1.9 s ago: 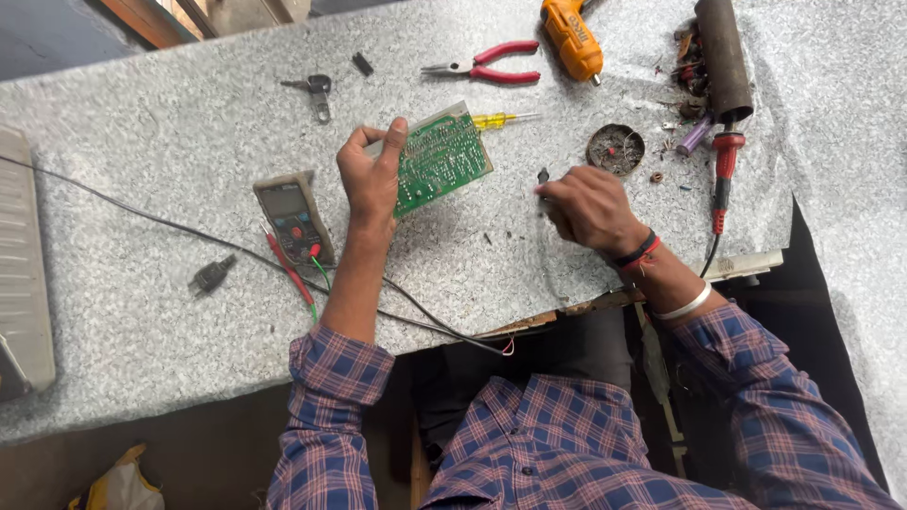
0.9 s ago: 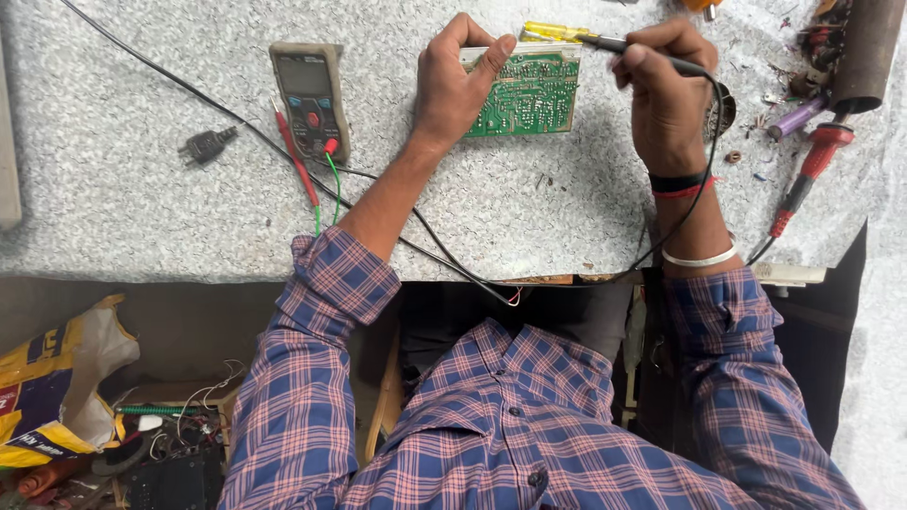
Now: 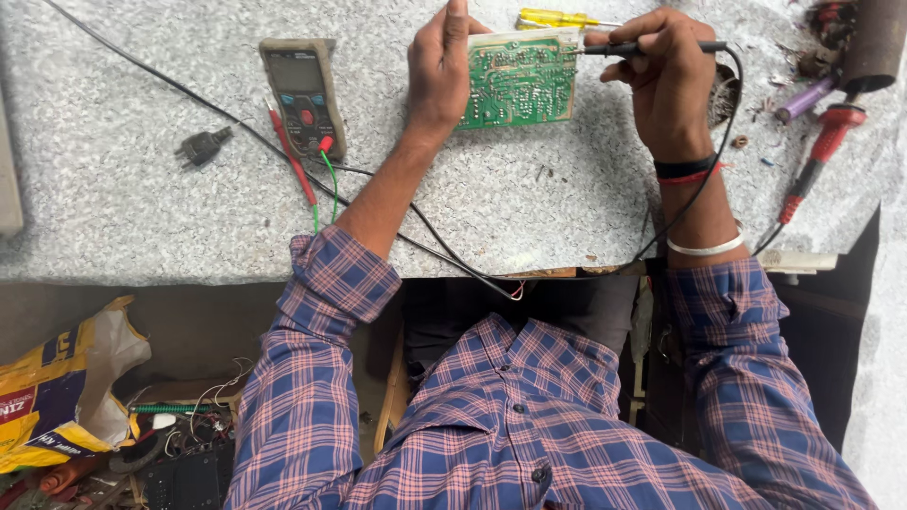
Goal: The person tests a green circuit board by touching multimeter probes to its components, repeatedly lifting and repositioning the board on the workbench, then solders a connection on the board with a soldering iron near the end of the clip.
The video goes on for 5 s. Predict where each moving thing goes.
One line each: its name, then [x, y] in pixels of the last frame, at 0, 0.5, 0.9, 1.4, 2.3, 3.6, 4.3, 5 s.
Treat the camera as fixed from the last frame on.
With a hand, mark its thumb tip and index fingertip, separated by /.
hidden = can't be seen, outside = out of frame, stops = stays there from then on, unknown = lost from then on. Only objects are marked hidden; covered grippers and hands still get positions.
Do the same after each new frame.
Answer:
green circuit board: [517, 81] [509, 83] [513, 88] [510, 88] [517, 86] [632, 129] [608, 123] [573, 133]
black multimeter probe: [645, 50] [643, 49] [644, 41] [633, 23] [642, 25] hidden [728, 62] [672, 76]
left hand: [460, 9]/[482, 43] [411, 9]/[472, 53] [411, 11]/[474, 55] [401, 11]/[476, 55] [414, 2]/[481, 53] [602, 62]/[581, 80] [569, 49]/[573, 69] [546, 63]/[556, 83]
right hand: [656, 33]/[625, 43] [658, 33]/[628, 43] [655, 31]/[624, 21] [649, 17]/[615, 1] [650, 19]/[625, 10] [708, 108]/[714, 69] [681, 82]/[681, 32] [635, 106]/[623, 56]

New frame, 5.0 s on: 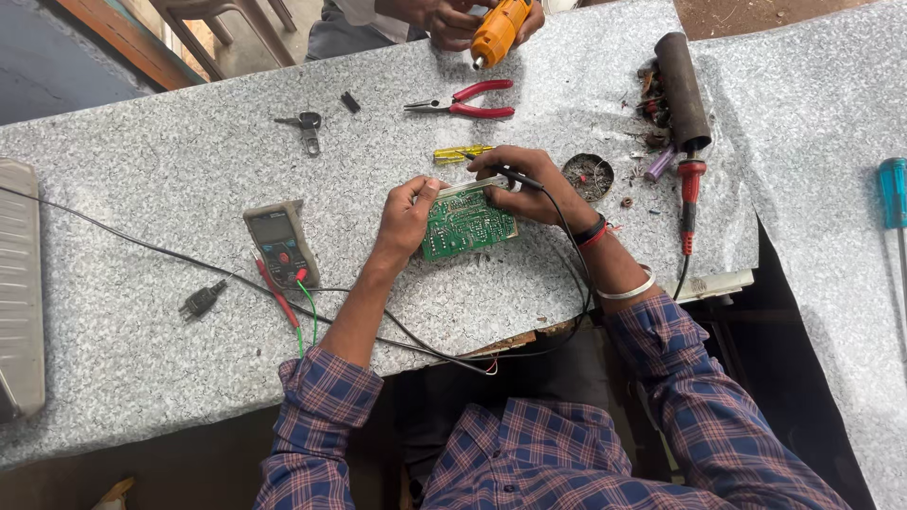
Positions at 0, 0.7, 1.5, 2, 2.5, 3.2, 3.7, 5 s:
green circuit board: [465, 221] [469, 214] [477, 207] [470, 204] [459, 200] [451, 180] [444, 178] [445, 187]
black multimeter probe: [507, 173] [505, 168] [507, 167] [497, 161] [522, 141] [524, 142] [516, 146] [504, 161]
left hand: [435, 182]/[449, 193] [438, 177]/[452, 189] [443, 171]/[457, 184] [439, 170]/[454, 182] [419, 164]/[436, 175] [398, 155]/[421, 162] [389, 158]/[411, 161] [392, 162]/[414, 169]
right hand: [492, 195]/[474, 168] [492, 190]/[474, 164] [500, 177]/[481, 155] [495, 169]/[480, 156] [511, 131]/[495, 126] [502, 140]/[497, 129] [493, 146]/[491, 131] [470, 170]/[467, 157]

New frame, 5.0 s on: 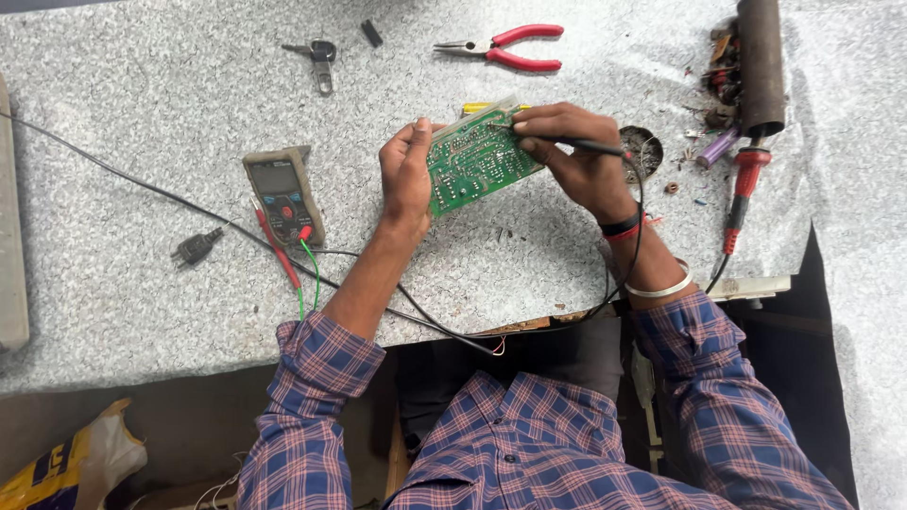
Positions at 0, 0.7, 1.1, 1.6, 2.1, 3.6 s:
green circuit board: [482, 157] [475, 152] [470, 148] [479, 150] [490, 156] [502, 173]
black multimeter probe: [564, 140] [550, 140] [543, 137] [583, 110] [546, 121] [550, 128]
left hand: [422, 122]/[447, 132] [418, 121]/[443, 130] [411, 121]/[437, 129] [416, 122]/[441, 132] [445, 134]/[459, 142] [464, 139]/[477, 147]
right hand: [520, 146]/[519, 129] [510, 140]/[512, 130] [514, 138]/[508, 122] [565, 106]/[549, 78] [514, 142]/[517, 89] [527, 158]/[520, 128]

